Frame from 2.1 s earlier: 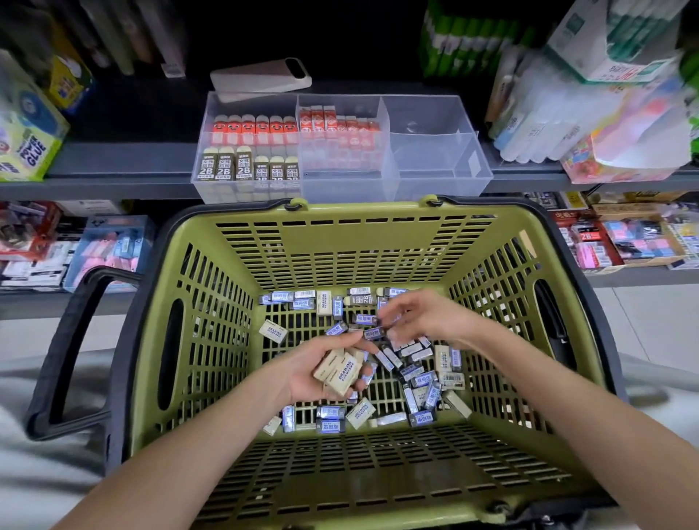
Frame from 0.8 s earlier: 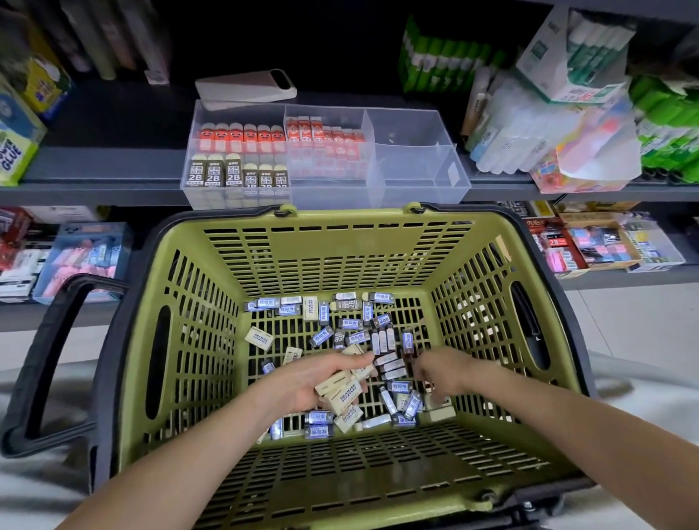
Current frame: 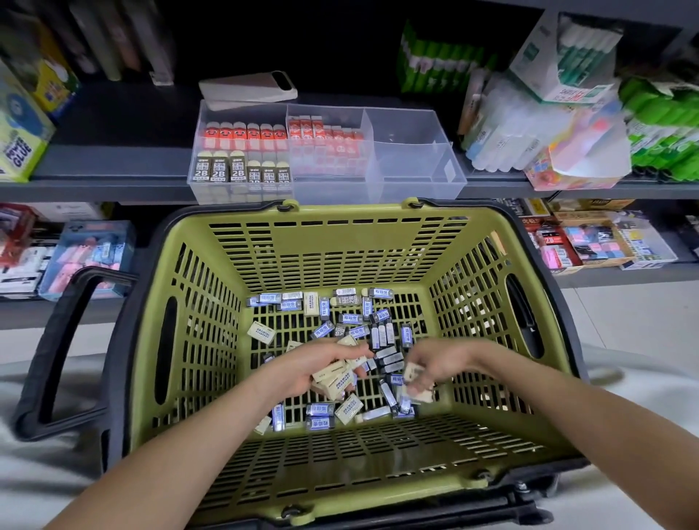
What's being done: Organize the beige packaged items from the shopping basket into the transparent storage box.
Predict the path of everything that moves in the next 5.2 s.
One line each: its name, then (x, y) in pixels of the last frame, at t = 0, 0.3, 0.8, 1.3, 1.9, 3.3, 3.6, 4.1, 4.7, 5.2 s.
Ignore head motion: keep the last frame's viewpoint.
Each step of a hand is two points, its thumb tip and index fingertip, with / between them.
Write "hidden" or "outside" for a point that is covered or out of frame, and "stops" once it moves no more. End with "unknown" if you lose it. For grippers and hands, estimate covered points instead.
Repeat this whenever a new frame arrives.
bunch of beige erasers: (335, 379) (339, 353) (305, 281) (258, 186) (303, 173) (323, 171) (331, 176) (328, 181) (326, 175) (321, 167)
beige packaged eraser: (422, 392) (396, 282) (355, 228) (396, 110) hidden (380, 153) stops
beige packaged eraser: (414, 374) (375, 301) (324, 228) (263, 107) (323, 96) (337, 114) (348, 119) (402, 92) (380, 139) hidden
left hand: (372, 350)/(374, 358) (368, 318)/(373, 321) (326, 238)/(339, 243) (260, 125)/(284, 133) (314, 112)/(324, 124) (323, 87)/(355, 131) (325, 90)/(372, 141) (317, 94)/(371, 147) (312, 91)/(367, 137) (309, 95)/(358, 126)
right hand: (408, 392)/(410, 389) (377, 295)/(368, 301) (332, 218)/(325, 237) (380, 105)/(388, 115) (375, 142)/(372, 154) (382, 134)/(372, 143) (364, 93)/(358, 120) (398, 107)/(405, 91) (391, 129)/(381, 129) (341, 165)/(325, 130)

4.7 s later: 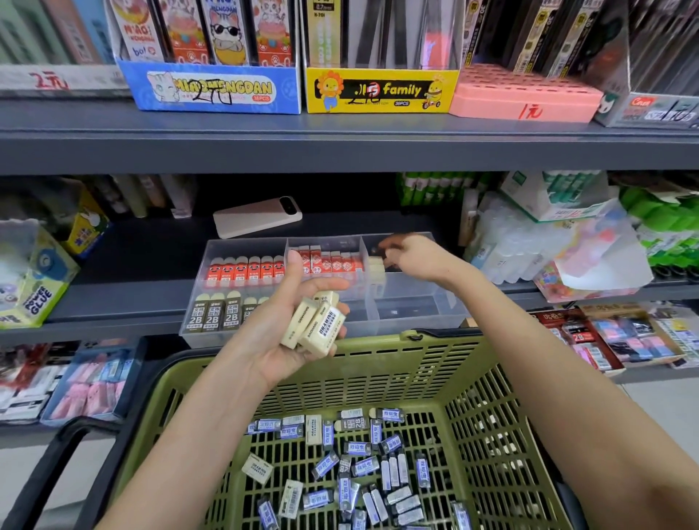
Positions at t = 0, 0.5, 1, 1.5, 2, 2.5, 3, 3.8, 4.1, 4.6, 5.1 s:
bunch of beige erasers: (313, 327) (309, 319) (305, 316) (301, 318) (309, 316) (313, 306) (318, 297) (316, 311) (307, 313) (324, 298) (368, 263)
beige packaged eraser: hidden (322, 313) (360, 272) (374, 256) stops
beige packaged eraser: hidden hidden hidden hidden (306, 322) (367, 251) (394, 280) stops
beige packaged eraser: hidden hidden hidden hidden hidden hidden hidden (353, 281) (402, 255) (392, 269) (392, 269)
left hand: (299, 249)/(354, 286) (298, 250)/(344, 280) (292, 266)/(321, 284) (293, 268)/(321, 284) (296, 266)/(328, 280) (310, 275)/(326, 274) (318, 267)/(331, 277) (312, 274)/(328, 288) (306, 281)/(316, 299) (326, 310)/(327, 281) (345, 303)/(347, 276)
right hand: (388, 251)/(379, 248) (325, 322)/(308, 291) (356, 273)/(358, 256) (376, 245)/(366, 245) (363, 236)/(354, 248) (379, 247)/(372, 248) (395, 256)/(398, 271) (358, 271)/(355, 276) (399, 246)/(403, 240) (399, 242)/(406, 265) (375, 261)/(371, 258)

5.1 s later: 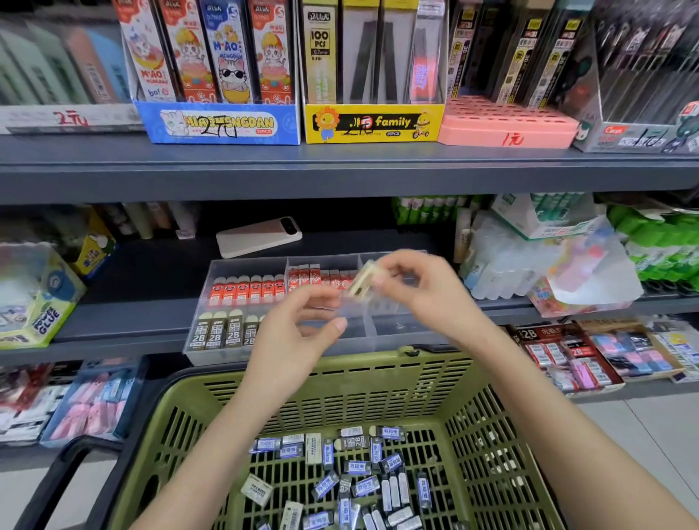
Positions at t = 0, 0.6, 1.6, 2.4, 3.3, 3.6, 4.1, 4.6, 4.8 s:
bunch of beige erasers: (365, 281) (390, 280) hidden hidden hidden hidden hidden hidden hidden
beige packaged eraser: (257, 490) (257, 490) (257, 490) (267, 474) (226, 440) (228, 446) (277, 459) (276, 480) (290, 494)
beige packaged eraser: (291, 516) (291, 516) (291, 516) (291, 516) (291, 525) (291, 500) (275, 472) (272, 497) (283, 512)
left hand: (343, 319)/(344, 294) (332, 346)/(332, 330) (246, 414)/(259, 400) (273, 446)/(288, 446) (232, 413)/(243, 415) (236, 420)/(244, 419) (290, 442)/(292, 437) (304, 473)/(290, 464) (317, 478)/(308, 479)
right hand: (371, 279)/(367, 276) (393, 265)/(381, 266) (335, 462)/(335, 435) (300, 491)/(310, 455) outside/(276, 498) (282, 515)/(287, 483) (284, 493)/(279, 448) outside outside

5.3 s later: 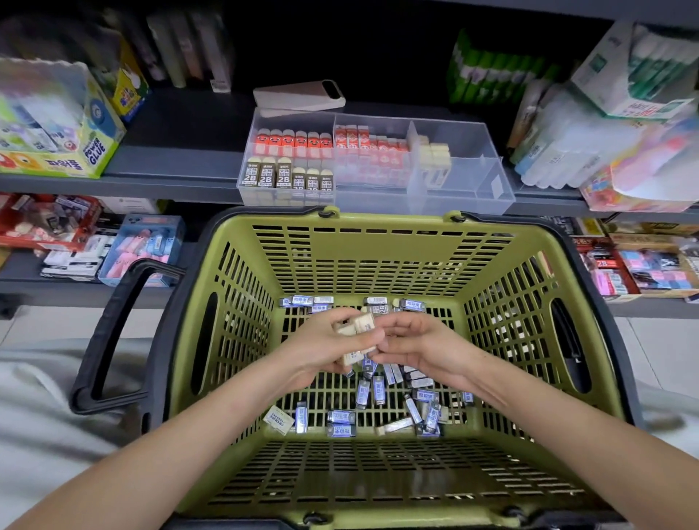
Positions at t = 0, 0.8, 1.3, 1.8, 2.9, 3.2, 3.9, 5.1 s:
beige packaged eraser: (354, 348) (322, 330) (238, 334) (179, 333) (346, 156) (385, 147) (432, 138) (424, 149)
beige packaged eraser: hidden (340, 306) (255, 306) hidden hidden hidden hidden hidden
beige packaged eraser: (358, 352) (342, 329) (268, 333) (226, 332) (364, 173) (396, 165) (436, 160) (430, 154)
beige packaged eraser: (358, 326) (342, 323) (268, 311) hidden hidden hidden hidden hidden
beige packaged eraser: hidden (408, 381) (311, 315) (230, 295) (358, 143) (389, 139) (424, 139) hidden
beige packaged eraser: (278, 420) (278, 420) (278, 420) (278, 420) (480, 123) (449, 132) hidden (443, 137)
left hand: (387, 335)/(381, 324) (362, 318)/(362, 303) (297, 317)/(298, 309) (247, 304)/(261, 299) (378, 133)/(374, 147) (410, 130)/(399, 146) (441, 112)/(439, 141) (430, 135)/(438, 151)
right hand: (380, 345)/(364, 329) (411, 388)/(413, 383) (317, 319)/(304, 305) (281, 374)/(287, 369) (472, 124)/(478, 111) (450, 130)/(450, 123) (425, 126)/(415, 136) (467, 139)/(461, 156)

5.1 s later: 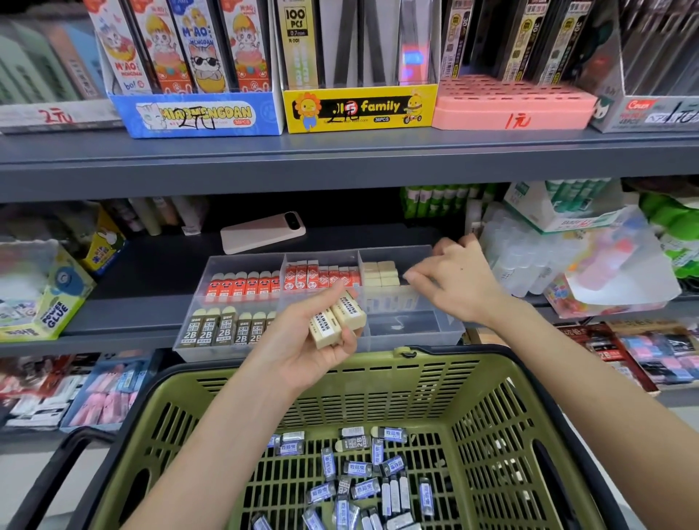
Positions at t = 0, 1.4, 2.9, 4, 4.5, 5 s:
beige packaged eraser: (324, 328) (327, 330) (335, 325) (349, 303) (391, 288) (429, 293)
beige packaged eraser: (349, 311) (345, 323) (355, 300) (406, 263) stops
left hand: (351, 290)/(363, 301) (339, 273)/(358, 304) (351, 295)/(360, 294) (348, 306)/(348, 283) (366, 292)/(377, 290) (321, 303)/(322, 288)
right hand: (409, 267)/(410, 279) (399, 255)/(399, 265) (363, 273)/(349, 277) (417, 250)/(407, 244) (399, 288)/(395, 258) (428, 271)/(418, 278)

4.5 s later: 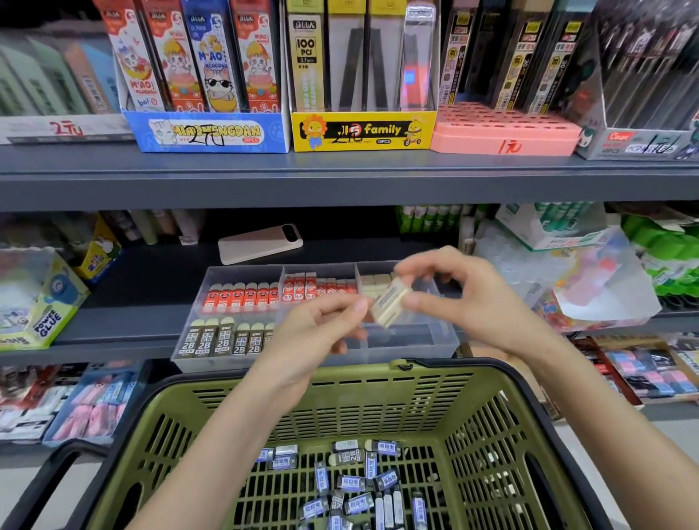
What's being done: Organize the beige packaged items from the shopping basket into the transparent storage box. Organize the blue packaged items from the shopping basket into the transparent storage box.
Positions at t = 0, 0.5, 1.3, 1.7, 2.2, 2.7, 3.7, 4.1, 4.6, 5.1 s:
beige packaged eraser: (390, 302) (424, 306) stops
black 2B eraser: (345, 457) (345, 457) (345, 457) (345, 457) (343, 457) (294, 494) outside outside outside outside
small blue-labelled eraser: hidden hidden hidden hidden hidden (332, 527) (318, 492) (306, 517) (317, 524) (304, 524)
small dark-sleeved eraser: hidden hidden outside outside outside outside outside outside (329, 503) (310, 514)
left hand: (367, 305)/(376, 303) (321, 315)/(323, 301) (269, 391)/(275, 373) (288, 446)/(296, 431) (304, 481)/(310, 471) (294, 462)/(301, 461) (316, 480)/(319, 495) (311, 508)/(314, 503) (344, 483)/(352, 500) (332, 498)/(339, 481)
right hand: (399, 302)/(395, 272) (423, 285)/(414, 291) (364, 463)/(366, 461) (357, 512)/(398, 518) (359, 461)/(355, 446) outside/(329, 497) (314, 512)/(319, 516) outside (328, 510)/(330, 517) (423, 528)/(442, 499)

